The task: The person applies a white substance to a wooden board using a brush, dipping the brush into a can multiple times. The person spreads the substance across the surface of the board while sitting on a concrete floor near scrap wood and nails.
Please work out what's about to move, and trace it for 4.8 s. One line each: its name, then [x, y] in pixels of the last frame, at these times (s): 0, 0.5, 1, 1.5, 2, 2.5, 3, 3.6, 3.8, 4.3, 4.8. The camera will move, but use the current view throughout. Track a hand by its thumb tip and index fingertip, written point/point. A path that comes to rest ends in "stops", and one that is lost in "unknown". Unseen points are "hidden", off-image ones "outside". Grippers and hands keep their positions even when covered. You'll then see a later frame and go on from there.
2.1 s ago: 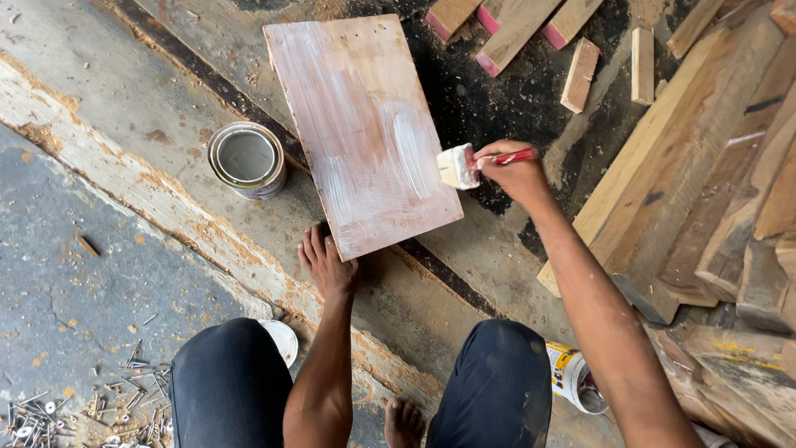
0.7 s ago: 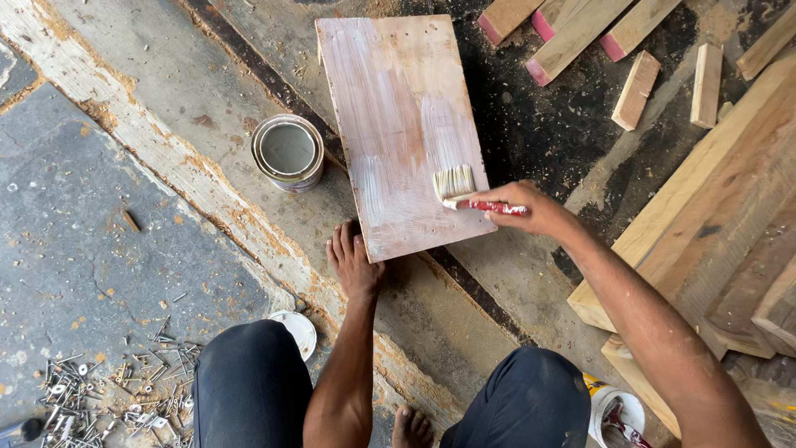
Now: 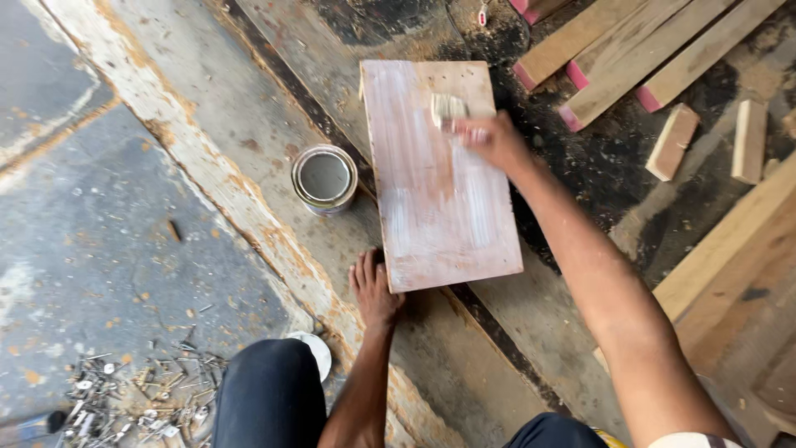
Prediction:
red-handled paintbrush: [456, 122] [476, 227] [343, 173] [335, 160] [331, 156] [323, 178] [346, 172] [362, 204] [377, 214] [390, 219] [387, 219]
open metal can with blue and white label: [325, 179] [325, 179] [325, 179] [325, 179] [325, 179] [325, 179] [325, 179] [341, 197] [349, 201] [351, 213] [356, 208]
left hand: [394, 278]/[381, 258] [404, 279]/[388, 262] [405, 275]/[391, 262] [400, 277]/[386, 261] [402, 276]/[390, 260] [403, 278]/[391, 261] [339, 245]/[300, 228] [354, 220]/[309, 180] [351, 238]/[319, 173] [355, 239]/[337, 182] [357, 236]/[337, 173]
right hand: [459, 137]/[448, 114] [485, 247]/[466, 231] [331, 173]/[338, 165] [325, 151]/[340, 159] [316, 159]/[334, 163] [316, 181]/[316, 169] [339, 177]/[332, 168] [361, 211]/[350, 197] [374, 220]/[363, 207] [376, 221]/[373, 211] [371, 224]/[372, 202]

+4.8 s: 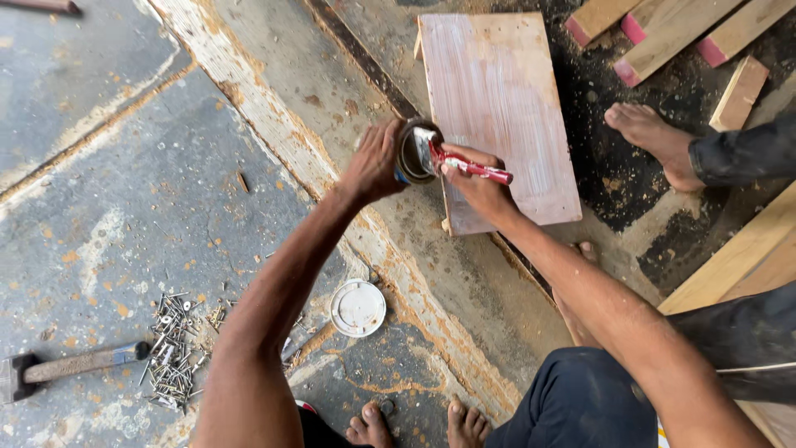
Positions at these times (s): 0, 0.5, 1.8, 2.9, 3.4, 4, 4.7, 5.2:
red-handled paintbrush: [456, 162] [477, 141] [551, 125] [569, 103] [584, 169] [584, 51] [621, 19] [610, 85]
open metal can with blue and white label: [417, 153] [412, 146] [411, 151] [413, 121] [434, 148] [443, 149] [419, 173] [408, 179]
left hand: [413, 185]/[400, 115] [409, 185]/[398, 119] [407, 182]/[392, 122] [414, 164]/[376, 109] [424, 191]/[388, 117] [434, 197]/[395, 136] [411, 218]/[366, 160] [401, 221]/[355, 162]
right hand: [441, 166]/[440, 145] [470, 150]/[472, 136] [562, 126]/[560, 118] [581, 120]/[570, 105] [590, 181]/[581, 164] [587, 72]/[580, 52] [616, 39]/[614, 15] [612, 105]/[608, 84]

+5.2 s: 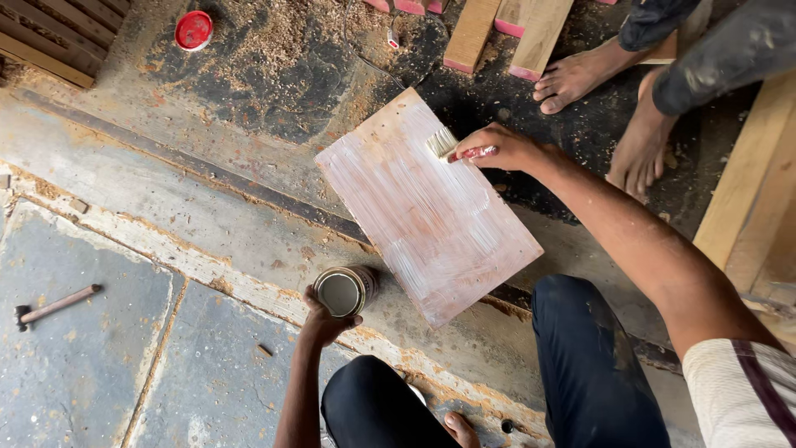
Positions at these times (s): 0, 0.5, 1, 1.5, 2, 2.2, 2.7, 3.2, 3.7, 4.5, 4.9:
red-handled paintbrush: [458, 151] [492, 185] [428, 125] [424, 147] [417, 166] [417, 181] [416, 179] [400, 224] [357, 226] [440, 199] [327, 297]
open metal can with blue and white label: [343, 291] [333, 292] [321, 300] [310, 307] [294, 318] [288, 323] [277, 324] [258, 348] [247, 341] [247, 336] [261, 316]
left hand: [360, 319]/[304, 287] [350, 317]/[289, 290] [340, 327]/[276, 307] [330, 331]/[267, 312] [318, 342]/[255, 325] [310, 347]/[247, 332] [299, 340]/[235, 335] [287, 365]/[227, 364] [277, 355]/[206, 352] [278, 350]/[204, 343] [289, 334]/[224, 319]
right hand: [469, 165]/[456, 151] [498, 191]/[488, 182] [429, 132]/[428, 125] [423, 150]/[423, 147] [416, 172]/[417, 169] [418, 187]/[419, 182] [414, 183]/[411, 175] [417, 235]/[401, 228] [360, 241]/[346, 237] [437, 201]/[435, 190] [324, 299]/[317, 287]

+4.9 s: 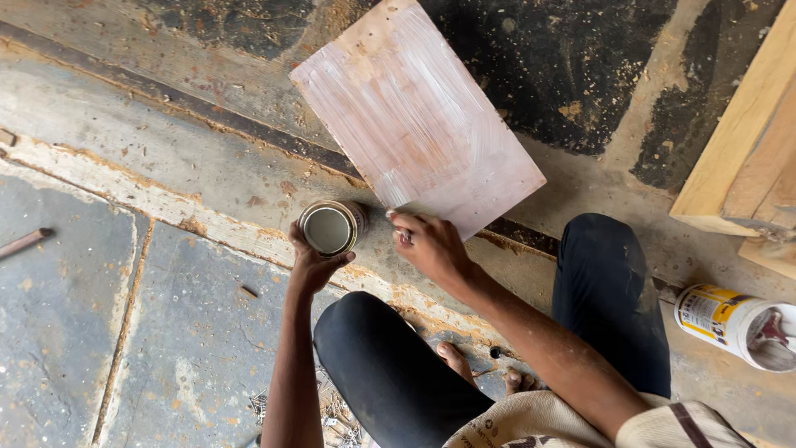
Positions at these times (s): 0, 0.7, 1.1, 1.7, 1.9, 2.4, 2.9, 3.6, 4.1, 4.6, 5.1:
red-handled paintbrush: [403, 230] [534, 105] [376, 159] [508, 44] [404, 102] [449, 73] [463, 224] [501, 270] [531, 198] [555, 193] [599, 118]
open metal can with blue and white label: [332, 228] [326, 226] [327, 220] [328, 229] [327, 230] [346, 224] [411, 229] [443, 235] [454, 220] [455, 208] [454, 194]
left hand: [353, 254]/[299, 218] [349, 253]/[288, 220] [350, 249]/[292, 216] [352, 252]/[292, 219] [353, 254]/[293, 217] [371, 255]/[310, 214] [427, 264]/[380, 217] [452, 262]/[432, 219] [463, 247]/[433, 202] [459, 234]/[422, 190] [463, 221]/[422, 180]
right hand: [398, 232]/[397, 217] [522, 111]/[525, 100] [375, 169]/[375, 162] [501, 44]/[502, 34] [412, 97]/[401, 96] [460, 68]/[459, 58] [484, 242]/[459, 226] [511, 287]/[488, 278] [534, 206]/[529, 198] [572, 186]/[569, 182] [624, 111]/[618, 114]

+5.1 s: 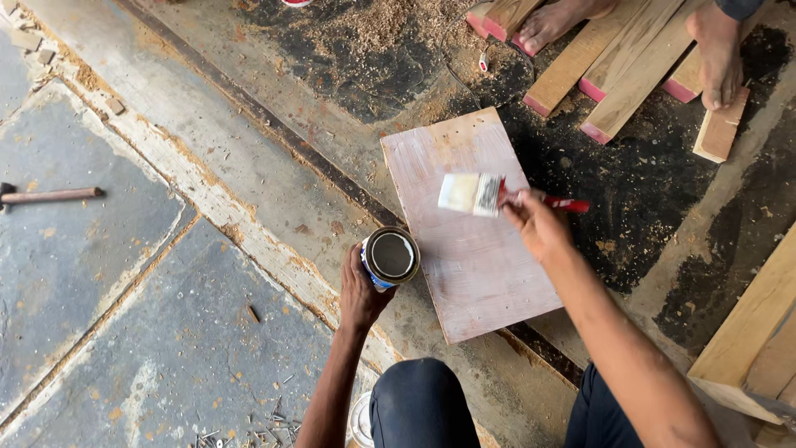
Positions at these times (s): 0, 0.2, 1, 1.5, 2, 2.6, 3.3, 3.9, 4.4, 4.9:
red-handled paintbrush: [506, 198] [499, 136] [410, 123] [545, 102] [428, 122] [539, 91] [537, 92] [515, 124] [515, 130] [550, 213]
open metal can with blue and white label: [389, 259] [396, 260] [402, 251] [408, 255] [410, 257] [407, 256] [408, 249] [406, 251] [405, 252] [396, 245]
left hand: [398, 283]/[359, 246] [404, 283]/[364, 244] [418, 280]/[377, 243] [421, 279]/[386, 239] [421, 285]/[384, 250] [419, 282]/[382, 243] [419, 279]/[384, 237] [420, 279]/[380, 240] [419, 277]/[377, 241] [414, 273]/[370, 238]
right hand: [523, 194]/[520, 196] [512, 132]/[515, 131] [409, 129]/[417, 128] [545, 95]/[552, 97] [428, 119]/[441, 114] [536, 95]/[543, 97] [541, 101]/[548, 113] [522, 136]/[511, 123] [530, 145]/[517, 132] [566, 229]/[552, 216]

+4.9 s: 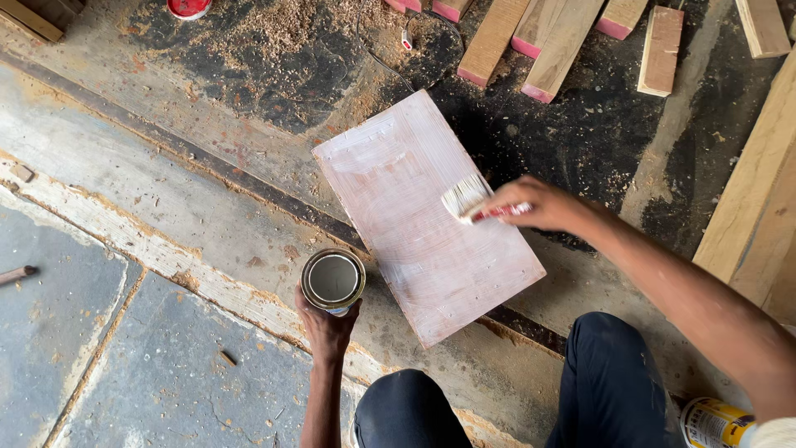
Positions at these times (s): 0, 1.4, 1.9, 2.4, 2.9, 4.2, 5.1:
red-handled paintbrush: [481, 208] [542, 304] [374, 167] [490, 334] [329, 191] [349, 229] [289, 201]
open metal can with blue and white label: [333, 280] [329, 298] [320, 303] [312, 311] [315, 315] [312, 313] [309, 306]
left hand: [360, 302]/[302, 282] [362, 309]/[308, 295] [356, 317]/[301, 308] [348, 320]/[286, 317] [350, 325]/[287, 322] [339, 321]/[288, 315] [338, 316]/[281, 315]
right hand: [500, 222]/[484, 211] [553, 322]/[532, 306] [385, 175]/[376, 163] [504, 352]/[483, 341] [339, 199]/[323, 192] [366, 243]/[344, 237] [298, 209]/[281, 203]

